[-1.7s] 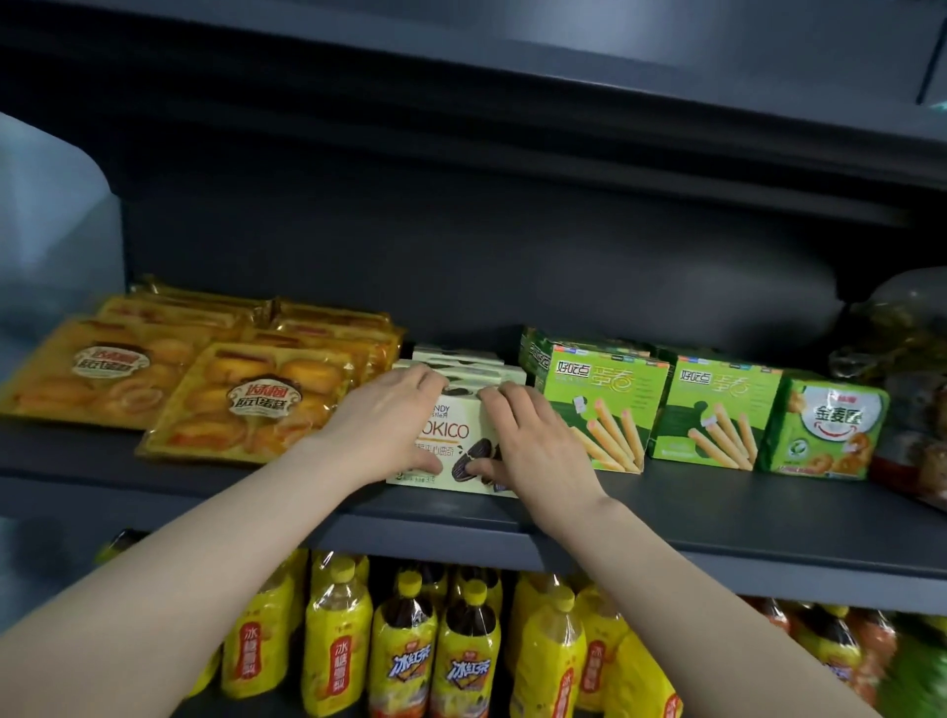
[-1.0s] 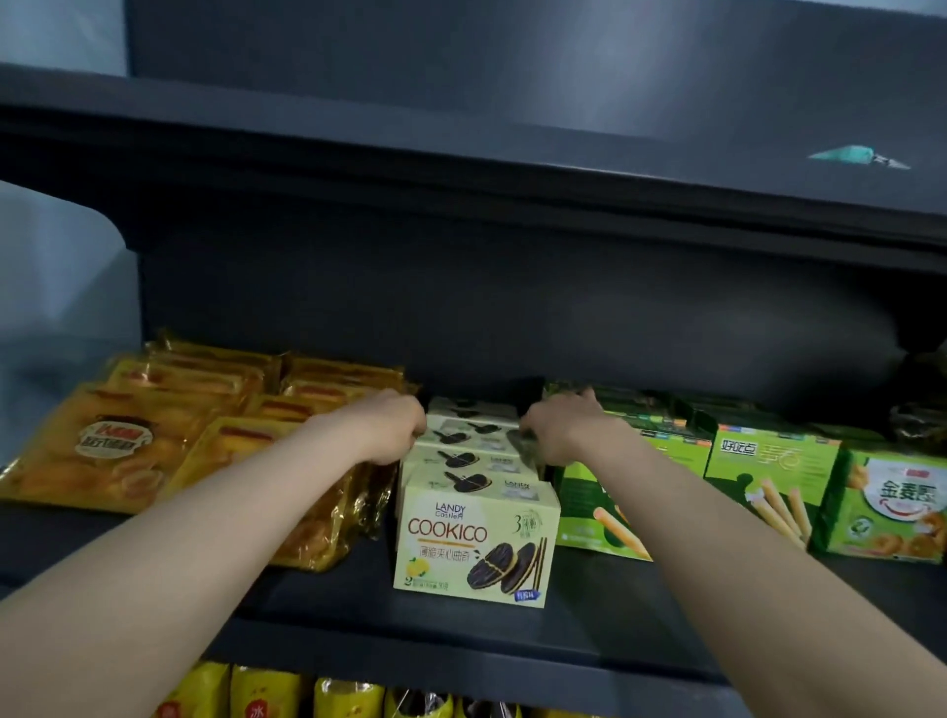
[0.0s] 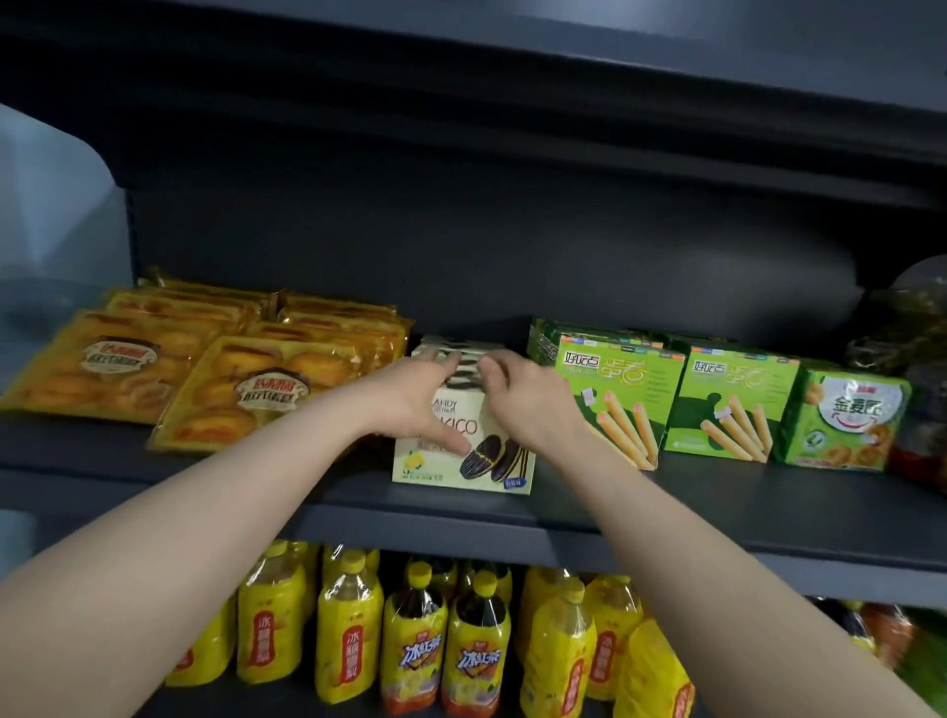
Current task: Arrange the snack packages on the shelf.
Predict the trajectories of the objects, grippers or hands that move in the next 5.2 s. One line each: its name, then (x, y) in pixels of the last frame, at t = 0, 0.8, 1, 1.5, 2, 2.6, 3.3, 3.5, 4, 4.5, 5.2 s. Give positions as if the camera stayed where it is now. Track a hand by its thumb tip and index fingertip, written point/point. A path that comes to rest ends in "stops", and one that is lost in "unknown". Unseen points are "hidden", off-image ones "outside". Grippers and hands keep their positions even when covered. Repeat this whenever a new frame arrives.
bunch of pale green Cookico boxes: (465, 437) (459, 431) (460, 431) (457, 431) (458, 392) (472, 328) stops
stack of golden cake packs: (269, 389) (269, 389) (269, 389) (269, 389) (269, 389) (269, 389) (269, 389) (269, 389) (269, 389) (275, 392) (303, 388)
left hand: (473, 453)/(459, 350) (457, 447)/(437, 337) (454, 448)/(449, 356) (425, 464)/(426, 346) (423, 400)/(417, 311) (448, 355)/(437, 273) (478, 407)/(489, 298) (486, 422)/(508, 319) (462, 392)/(492, 320) (260, 436)/(228, 324) (267, 437)/(280, 345)
right hand: (482, 356)/(483, 361) (491, 356)/(499, 349) (478, 367)/(484, 382) (471, 439)/(503, 374) (483, 404)/(507, 347) (483, 319)/(506, 286) (519, 356)/(549, 295) (558, 418)/(563, 346) (554, 390)/(550, 337) (342, 428)/(343, 358) (297, 434)/(315, 356)

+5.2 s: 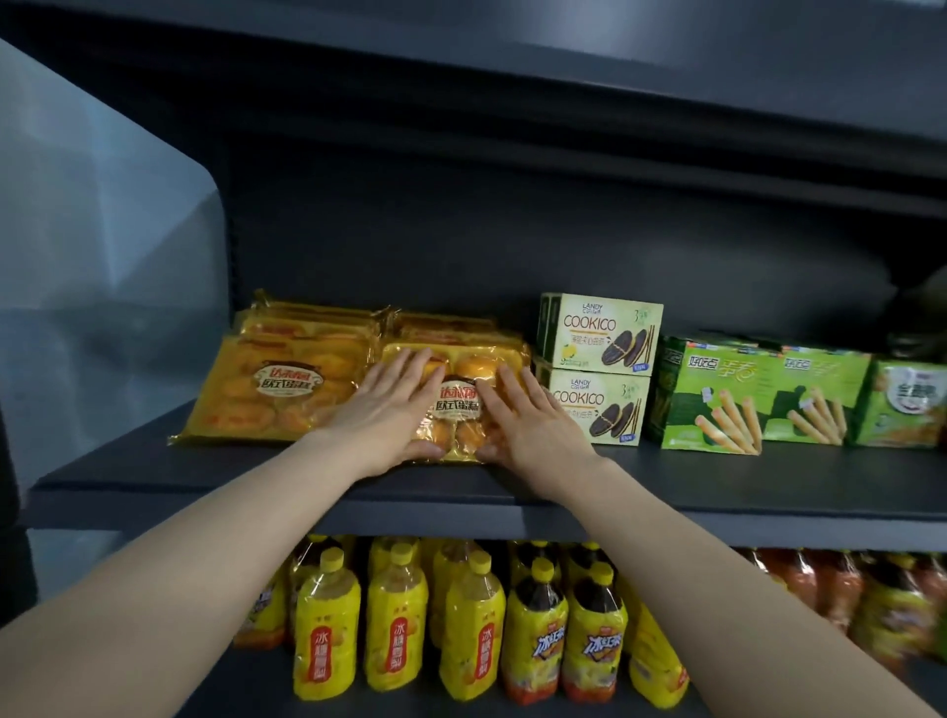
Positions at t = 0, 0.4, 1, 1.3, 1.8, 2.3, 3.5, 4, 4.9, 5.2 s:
stack of golden cake packs: (451, 400) (451, 388) (454, 382) (460, 390) (459, 389) (449, 395) (445, 390) (445, 389) stops
left hand: (442, 447)/(443, 360) (446, 430)/(446, 329) (450, 415)/(445, 319) (454, 428)/(443, 310) (454, 422)/(448, 311) (437, 421)/(426, 318) (453, 413)/(440, 313) (448, 416)/(446, 315) (438, 426)/(426, 308) (430, 429)/(426, 316)
right hand: (474, 442)/(479, 369) (470, 428)/(470, 348) (471, 418)/(465, 324) (483, 326)/(487, 310) (470, 304)/(475, 324) (456, 312)/(461, 320) (455, 310)/(450, 318) (450, 303)/(439, 301) (443, 361)/(450, 320) (449, 366)/(464, 317)

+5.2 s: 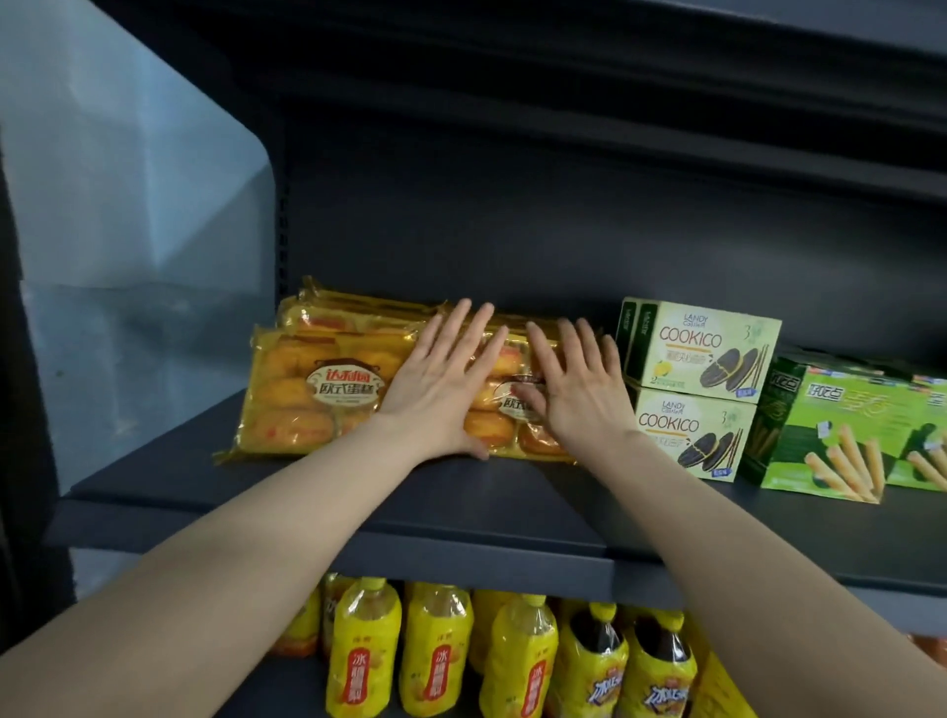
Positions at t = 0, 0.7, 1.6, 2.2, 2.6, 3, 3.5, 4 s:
stack of golden cake packs: (343, 386) (340, 378) (351, 375) (347, 369) stops
left hand: (494, 450)/(499, 321) (362, 449)/(356, 319) (361, 430)/(368, 298) (355, 425)/(367, 301) (357, 427)/(359, 296) (359, 432)/(352, 300) (412, 431)/(410, 320) (384, 416)/(406, 331)
right hand: (520, 379)/(538, 322) (479, 446)/(475, 338) (403, 293)/(398, 301) (379, 277)/(381, 294) (394, 276)/(396, 279) (471, 440)/(481, 344) (503, 453)/(504, 347) (505, 449)/(500, 353)

